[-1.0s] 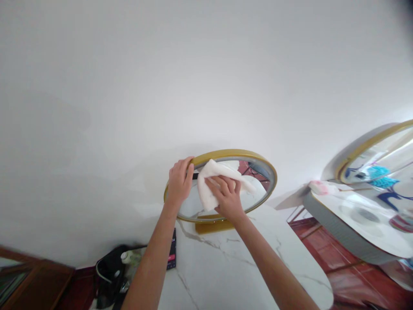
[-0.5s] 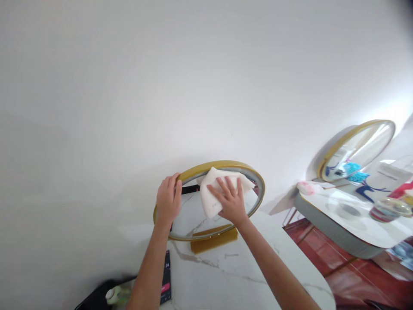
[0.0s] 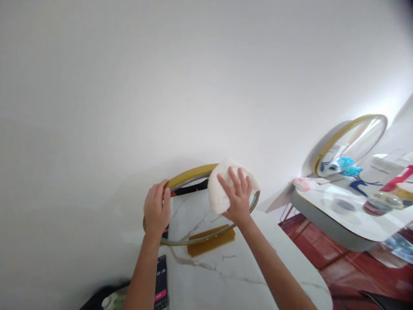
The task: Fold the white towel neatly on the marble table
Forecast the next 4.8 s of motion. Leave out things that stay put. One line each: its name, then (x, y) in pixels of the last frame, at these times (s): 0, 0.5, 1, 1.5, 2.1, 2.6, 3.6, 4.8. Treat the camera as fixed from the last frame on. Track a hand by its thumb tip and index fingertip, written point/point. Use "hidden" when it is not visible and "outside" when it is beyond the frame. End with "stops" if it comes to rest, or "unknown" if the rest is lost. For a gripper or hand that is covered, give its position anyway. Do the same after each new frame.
white towel: (230, 184) (232, 176) (248, 180) (254, 191) (257, 209) (246, 217) (235, 245) (213, 260)
left hand: (168, 190)/(170, 180) (170, 189)/(171, 180) (209, 179)/(207, 164) (217, 176)/(215, 164) (220, 175)/(214, 165) (221, 175)/(215, 164) (220, 178)/(216, 164) (190, 247)/(190, 243)
right hand: (216, 202)/(220, 176) (230, 190)/(220, 164) (243, 190)/(240, 165) (251, 192)/(258, 176) (256, 208)/(266, 197) (246, 223)/(243, 211) (239, 245)/(234, 226) (216, 260)/(206, 242)

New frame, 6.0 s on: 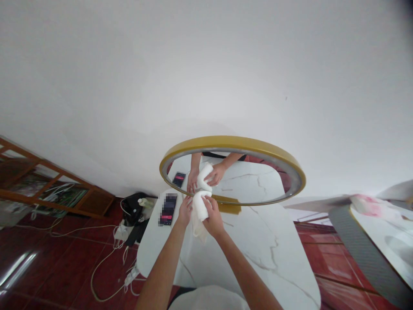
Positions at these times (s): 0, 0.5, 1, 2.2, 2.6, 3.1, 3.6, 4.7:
white towel: (201, 214) (211, 183) (211, 208) (230, 195) (229, 209) (249, 200) (246, 211) (241, 221)
right hand: (205, 214)/(202, 197) (208, 191)/(199, 180) (201, 210)/(193, 202) (225, 200)/(219, 190) (227, 215)/(218, 203) (247, 205)/(244, 195) (246, 218)/(239, 204) (245, 221)/(248, 208)

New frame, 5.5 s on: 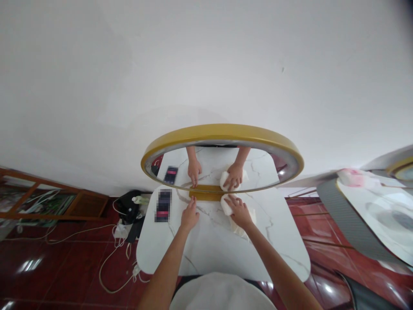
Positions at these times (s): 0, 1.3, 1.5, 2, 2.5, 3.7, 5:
white towel: (237, 214) (211, 210) (220, 212) (221, 216) (200, 218) (199, 211) (207, 213)
left hand: (195, 214)/(196, 197) (196, 213)/(196, 197) (194, 214)/(195, 197) (196, 206)/(196, 197) (199, 207)/(200, 198) (190, 192)/(187, 189) (196, 199)/(195, 202)
right hand: (236, 213)/(226, 199) (206, 214)/(197, 203) (218, 214)/(208, 201) (219, 216)/(213, 201) (199, 220)/(197, 202) (227, 216)/(226, 201) (228, 215)/(225, 201)

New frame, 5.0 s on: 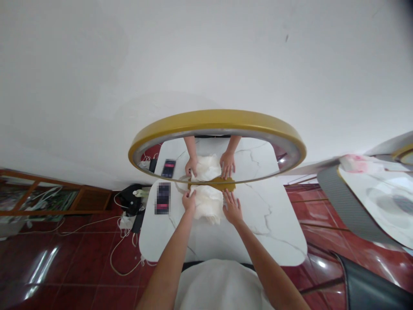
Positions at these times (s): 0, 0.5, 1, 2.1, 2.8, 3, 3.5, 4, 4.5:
white towel: (206, 204) (225, 205) (235, 202) (240, 203) (239, 203) (237, 203) (224, 205) (218, 203) (234, 203)
left hand: (195, 191)/(193, 194) (207, 196)/(208, 197) (197, 200)/(197, 188) stops
right hand: (227, 206)/(224, 192) (212, 211)/(209, 196) (223, 207)/(222, 192) (231, 204)/(228, 190) (227, 205)/(225, 191) (226, 206)/(223, 192) (212, 210)/(208, 195) (207, 206)/(205, 192) (223, 204)/(221, 191)

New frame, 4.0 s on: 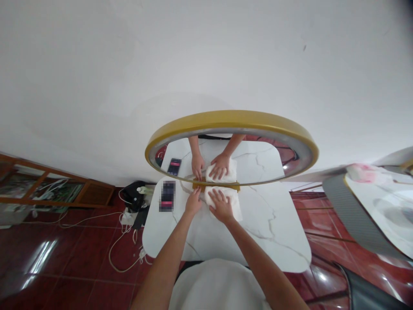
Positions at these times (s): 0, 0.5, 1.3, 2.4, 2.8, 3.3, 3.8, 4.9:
white towel: (223, 204) (238, 205) (244, 211) (234, 224) (271, 229) (224, 236) (255, 232) (268, 247)
left hand: (198, 200)/(202, 187) (199, 200)/(202, 187) (198, 200)/(202, 187) (190, 225)/(194, 211) (191, 226)/(194, 212) (192, 226)/(194, 212) (192, 226)/(194, 212) (207, 233)/(213, 220)
right hand: (212, 206)/(210, 192) (227, 205)/(225, 192) (233, 211)/(230, 198) (225, 239)/(216, 220) (254, 224)/(258, 211) (215, 257)/(205, 235) (239, 225)/(245, 212) (251, 249)/(254, 230)

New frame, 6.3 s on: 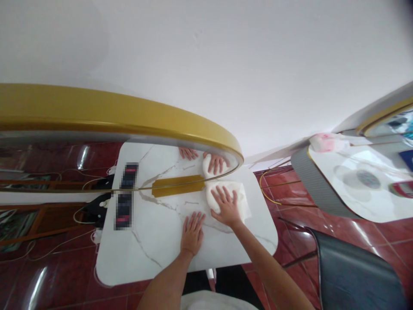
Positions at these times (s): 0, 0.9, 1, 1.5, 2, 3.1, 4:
white towel: (227, 201) (246, 185) (249, 194) (237, 239) (241, 215) (195, 245) (184, 245)
left hand: (199, 229)/(205, 216) (199, 229)/(205, 216) (199, 229)/(205, 216) (200, 229)/(205, 216) (200, 229)/(204, 215) (153, 239)/(155, 225) (155, 239)/(157, 224)
right hand: (214, 209)/(213, 191) (231, 189)/(234, 174) (234, 198)/(238, 183) (225, 252)/(219, 231) (226, 217)/(228, 201) (184, 254)/(178, 236) (175, 256)/(168, 236)

